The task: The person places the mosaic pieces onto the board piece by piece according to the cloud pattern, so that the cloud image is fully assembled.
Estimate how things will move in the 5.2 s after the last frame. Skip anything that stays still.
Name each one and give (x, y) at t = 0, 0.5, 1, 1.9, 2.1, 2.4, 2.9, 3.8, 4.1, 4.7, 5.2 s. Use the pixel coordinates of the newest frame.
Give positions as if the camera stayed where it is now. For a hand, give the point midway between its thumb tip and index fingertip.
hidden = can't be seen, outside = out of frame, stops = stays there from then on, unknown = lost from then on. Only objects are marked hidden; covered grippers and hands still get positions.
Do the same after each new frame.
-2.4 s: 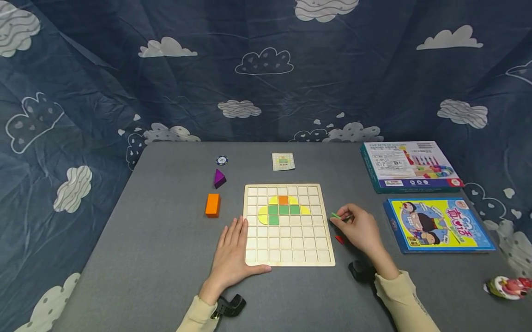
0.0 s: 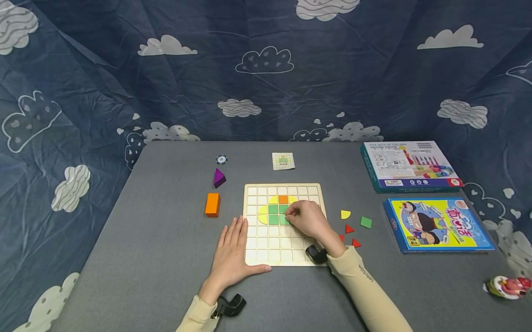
green square mosaic piece: (367, 222) (367, 222) (367, 222) (367, 222) (366, 222) (366, 222) (366, 223) (362, 224) (349, 219) (307, 218) (295, 219)
right hand: (293, 216) (294, 219) (314, 219) (366, 218) (369, 221) (369, 222) (371, 223) (368, 225) (356, 220) (318, 217) (305, 217)

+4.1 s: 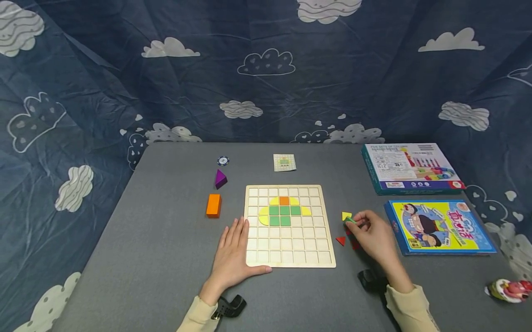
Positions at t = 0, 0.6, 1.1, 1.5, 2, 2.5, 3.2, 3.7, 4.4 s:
green square mosaic piece: (350, 220) (308, 219) (296, 220) stops
right hand: (357, 221) (319, 218) (306, 218) (306, 218) (305, 217) (305, 218) (316, 216) (343, 210) (351, 215)

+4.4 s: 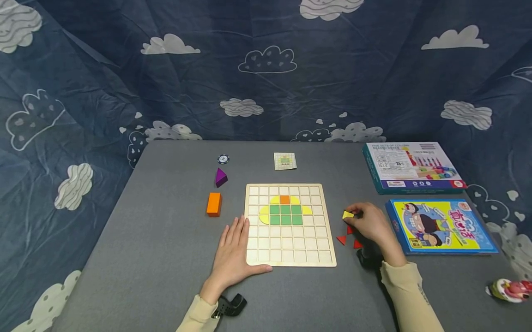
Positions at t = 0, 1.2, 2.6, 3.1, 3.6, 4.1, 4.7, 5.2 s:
yellow quarter-circle mosaic piece: (347, 215) (327, 214) (306, 220) stops
right hand: (352, 214) (333, 215) (316, 216) (318, 216) (341, 217) (353, 230) (349, 237) (349, 240)

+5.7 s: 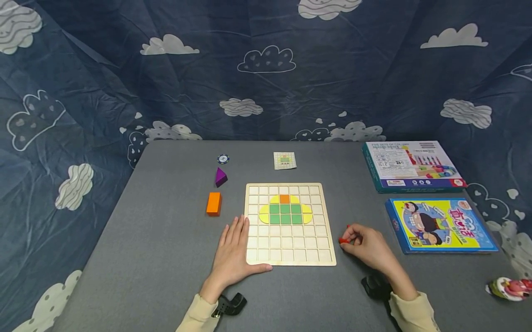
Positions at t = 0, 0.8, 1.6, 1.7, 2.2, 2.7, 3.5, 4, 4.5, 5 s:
red triangle mosaic piece: (343, 241) (317, 232) (279, 229) (278, 229) stops
right hand: (349, 241) (323, 233) (287, 228) (285, 228) (284, 230) (283, 229) (283, 229) (290, 228) (322, 219) (346, 215)

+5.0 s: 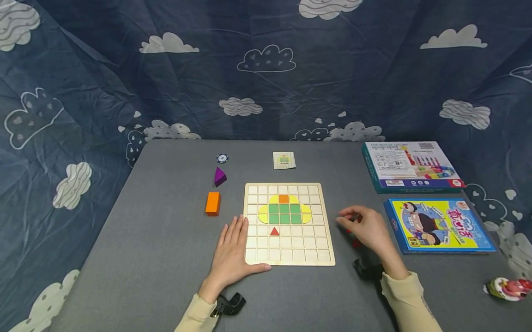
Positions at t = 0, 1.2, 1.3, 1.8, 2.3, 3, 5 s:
red triangle mosaic piece: hidden (349, 228) (349, 228) (347, 228) (344, 228) (307, 227) (285, 233)
right hand: (346, 215) (351, 229) (351, 229) (352, 229) (350, 228) (314, 229) (293, 229)

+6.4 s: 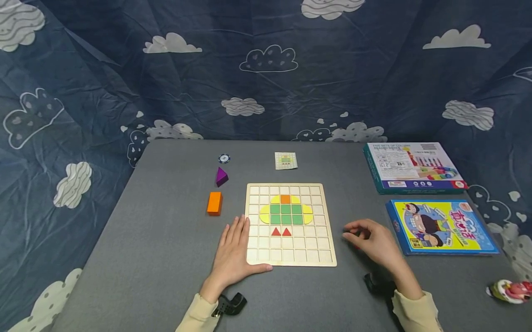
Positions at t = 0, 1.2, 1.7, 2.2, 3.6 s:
red triangle mosaic piece: hidden (358, 244) (356, 242) (355, 242) (304, 228)
right hand: (351, 231) (363, 242) (361, 241) (360, 242) (311, 230)

